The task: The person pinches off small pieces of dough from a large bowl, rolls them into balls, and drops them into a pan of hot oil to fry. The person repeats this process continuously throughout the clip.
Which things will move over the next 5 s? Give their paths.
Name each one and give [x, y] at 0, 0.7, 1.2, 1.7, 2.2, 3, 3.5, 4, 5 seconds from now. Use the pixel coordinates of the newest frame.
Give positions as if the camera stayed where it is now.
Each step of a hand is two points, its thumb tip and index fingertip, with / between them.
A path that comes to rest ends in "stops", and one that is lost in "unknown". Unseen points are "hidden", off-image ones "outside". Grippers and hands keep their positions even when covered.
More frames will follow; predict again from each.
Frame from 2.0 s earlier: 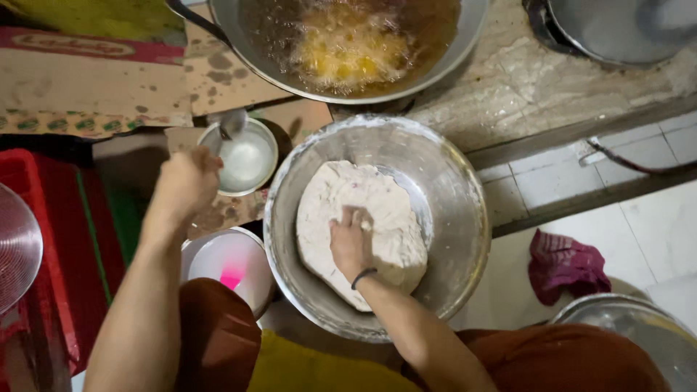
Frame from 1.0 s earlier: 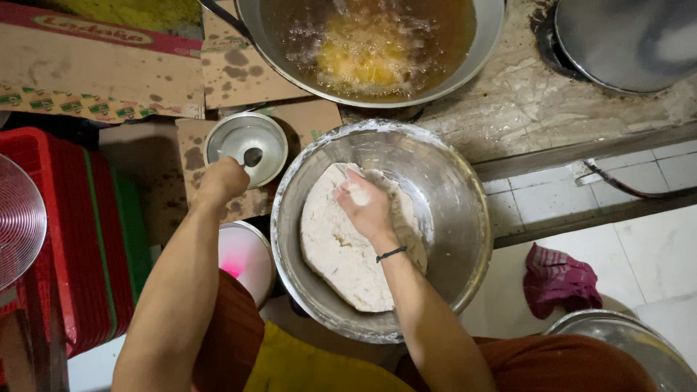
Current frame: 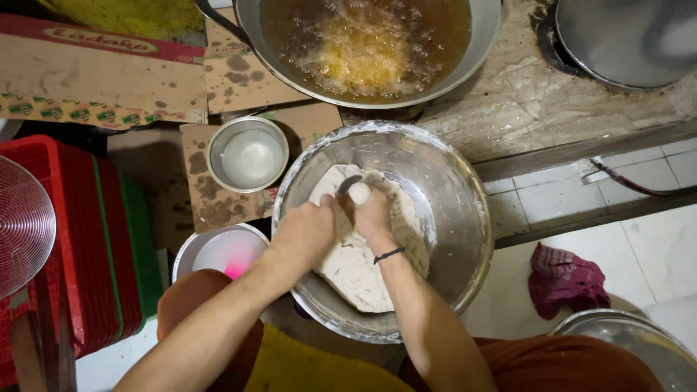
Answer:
metal spoon: [345, 185] [377, 113] [379, 51] [244, 124] [249, 166] [300, 181] [342, 193] [314, 97] [248, 163]
small dough ball: [359, 193] [399, 101] hidden hidden hidden hidden hidden hidden hidden
small dough ball: hidden hidden hidden [353, 216] [357, 201] [363, 193] [358, 193] [333, 86] hidden
left hand: [328, 207]/[324, 211] [360, 125]/[363, 141] [374, 82]/[363, 87] [232, 143]/[234, 150] [247, 179]/[242, 185] [310, 194]/[304, 189] [323, 214]/[321, 212] [286, 120]/[298, 134] [245, 177]/[237, 182]
right hand: [340, 197]/[346, 192] [348, 191]/[352, 201] [347, 228]/[367, 201] [328, 219]/[338, 224] [334, 204]/[348, 196] [332, 195]/[346, 188] [344, 197]/[348, 197] [341, 192]/[347, 201] [337, 212]/[333, 221]

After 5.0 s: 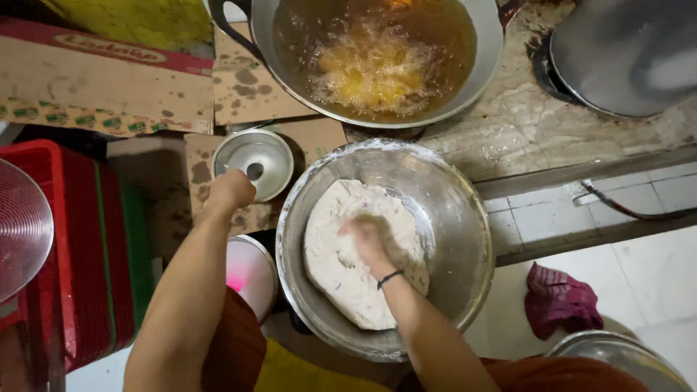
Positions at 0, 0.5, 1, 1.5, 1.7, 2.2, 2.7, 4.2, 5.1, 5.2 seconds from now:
metal spoon: [253, 173] [260, 175] [263, 174] [334, 192] [352, 202] [349, 212] hidden [261, 177] [334, 192] [347, 197]
small dough ball: hidden [363, 213] [361, 213] [364, 208] [366, 206] [365, 202] [317, 63] hidden hidden hidden
left hand: [249, 187]/[240, 192] [260, 192]/[248, 195] [255, 194]/[248, 199] [323, 217]/[322, 212] [332, 230]/[331, 222] [324, 213]/[334, 224] [303, 79]/[300, 80] [256, 192]/[243, 194] [322, 222]/[322, 217] [326, 224]/[325, 218]
right hand: [341, 225]/[337, 234] [336, 211]/[351, 204] [331, 214]/[341, 202] [346, 203]/[349, 197] [352, 207]/[357, 205] [350, 211]/[360, 210] [345, 254]/[348, 235] [337, 213]/[351, 197] [339, 205]/[346, 199] [343, 209]/[350, 202]

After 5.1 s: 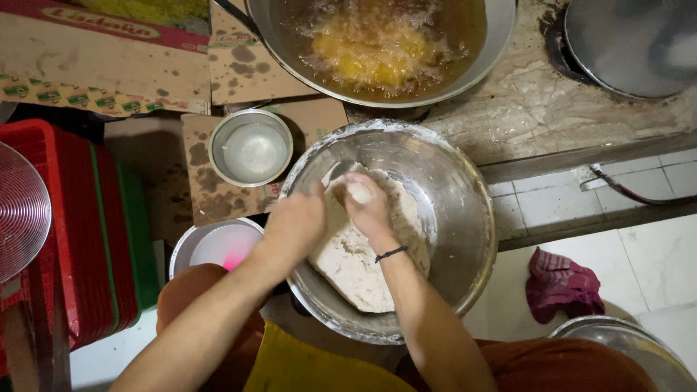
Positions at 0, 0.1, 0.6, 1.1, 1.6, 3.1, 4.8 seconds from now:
metal spoon: [330, 175] [344, 180] [341, 194] [299, 34] [296, 26] [259, 150] [296, 19]
small dough ball: [359, 192] [361, 190] [358, 187] [310, 23] hidden hidden hidden
small dough ball: hidden hidden hidden hidden hidden [359, 195] [303, 9]
left hand: [318, 206]/[318, 201] [322, 208]/[322, 202] [325, 204]/[330, 214] [292, 46]/[296, 58] [269, 66]/[281, 63] [248, 168]/[243, 172] [284, 27]/[270, 31]
right hand: [336, 189]/[343, 182] [340, 192]/[348, 186] [352, 196]/[357, 191] [337, 203]/[345, 209] [348, 236]/[350, 231] [333, 193]/[343, 186] [344, 235]/[384, 216]

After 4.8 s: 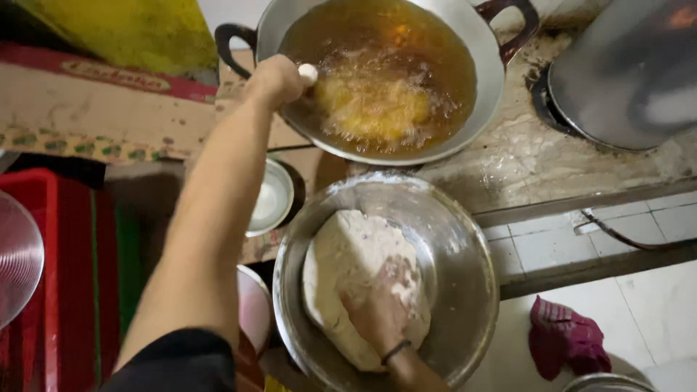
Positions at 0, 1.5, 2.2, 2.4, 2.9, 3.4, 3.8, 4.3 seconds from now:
metal spoon: [302, 81] [254, 196] [349, 241] [356, 249] [314, 197] [276, 149] [252, 201] [255, 198]
small dough ball: hidden [357, 241] [363, 237] [373, 239] [412, 119] hidden hidden hidden
left hand: [290, 88]/[277, 91] [242, 215]/[236, 218] [334, 261]/[328, 262] [338, 244]/[335, 261] [406, 130]/[394, 128] [260, 180]/[258, 182] [249, 217]/[241, 220] [243, 216]/[236, 219]
right hand: [343, 287]/[384, 267] [334, 244]/[346, 236] [352, 242]/[355, 241] [355, 247]/[364, 247] [321, 328]/[331, 292] [360, 242]/[350, 254] [335, 246]/[350, 238] [330, 247]/[340, 240]

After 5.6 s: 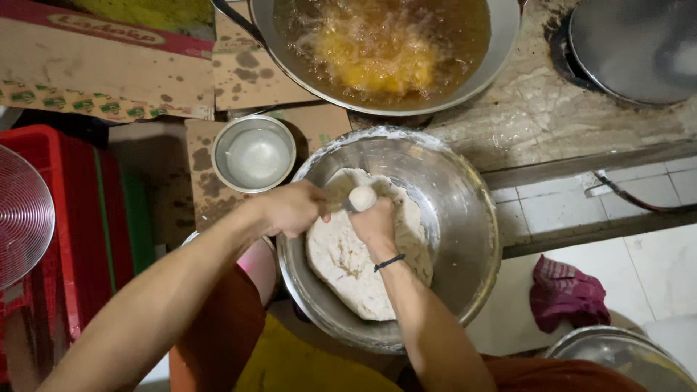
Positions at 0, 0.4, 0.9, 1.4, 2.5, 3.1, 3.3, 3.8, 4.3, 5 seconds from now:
metal spoon: [345, 205] [325, 72] [295, 67] [252, 157] [280, 146] [308, 158] [310, 163] [343, 181] [338, 197] [280, 115]
small dough ball: [363, 197] [339, 63] [331, 66] stops
left hand: [325, 210]/[327, 225] [312, 91]/[314, 101] [262, 113]/[274, 116] [247, 174]/[239, 181] [269, 176]/[267, 176] [288, 189]/[287, 185] [297, 192]/[294, 190] [324, 205]/[318, 208] [314, 197]/[322, 207] [284, 42]/[286, 41]
right hand: [347, 205]/[357, 201] [348, 200]/[355, 210] [316, 222]/[329, 188] [338, 201]/[334, 211] [332, 190]/[340, 184] [327, 195]/[339, 188] [328, 190]/[336, 185] [339, 192]/[345, 193] [340, 196]/[353, 196] [346, 188]/[365, 166]

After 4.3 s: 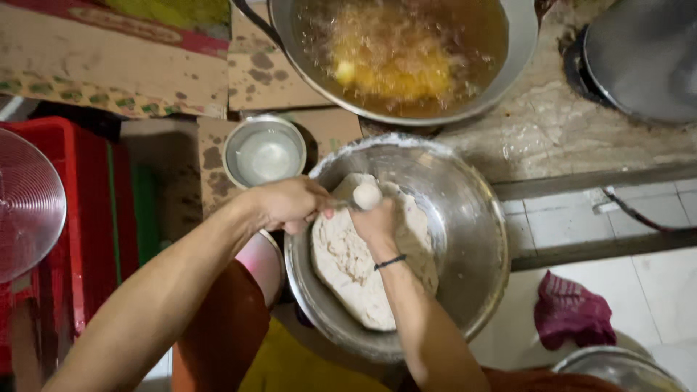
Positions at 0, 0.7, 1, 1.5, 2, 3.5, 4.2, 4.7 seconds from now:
metal spoon: [348, 204] [295, 118] [271, 79] [265, 162] [272, 158] [441, 70] [316, 88] [270, 163]
small dough ball: hidden hidden hidden hidden [367, 199] [456, 66] hidden hidden
left hand: [324, 203]/[331, 213] [303, 45]/[304, 44] [256, 117]/[257, 120] [261, 175]/[253, 181] [259, 175]/[255, 178] [422, 79]/[417, 92] [290, 123]/[295, 130] [264, 179]/[257, 183]
right hand: [349, 202]/[361, 202] [355, 194]/[376, 172] [332, 226]/[336, 210] [354, 202]/[354, 199] [346, 193]/[353, 184] [358, 191]/[365, 197] [333, 222]/[340, 219] [356, 194]/[360, 194]

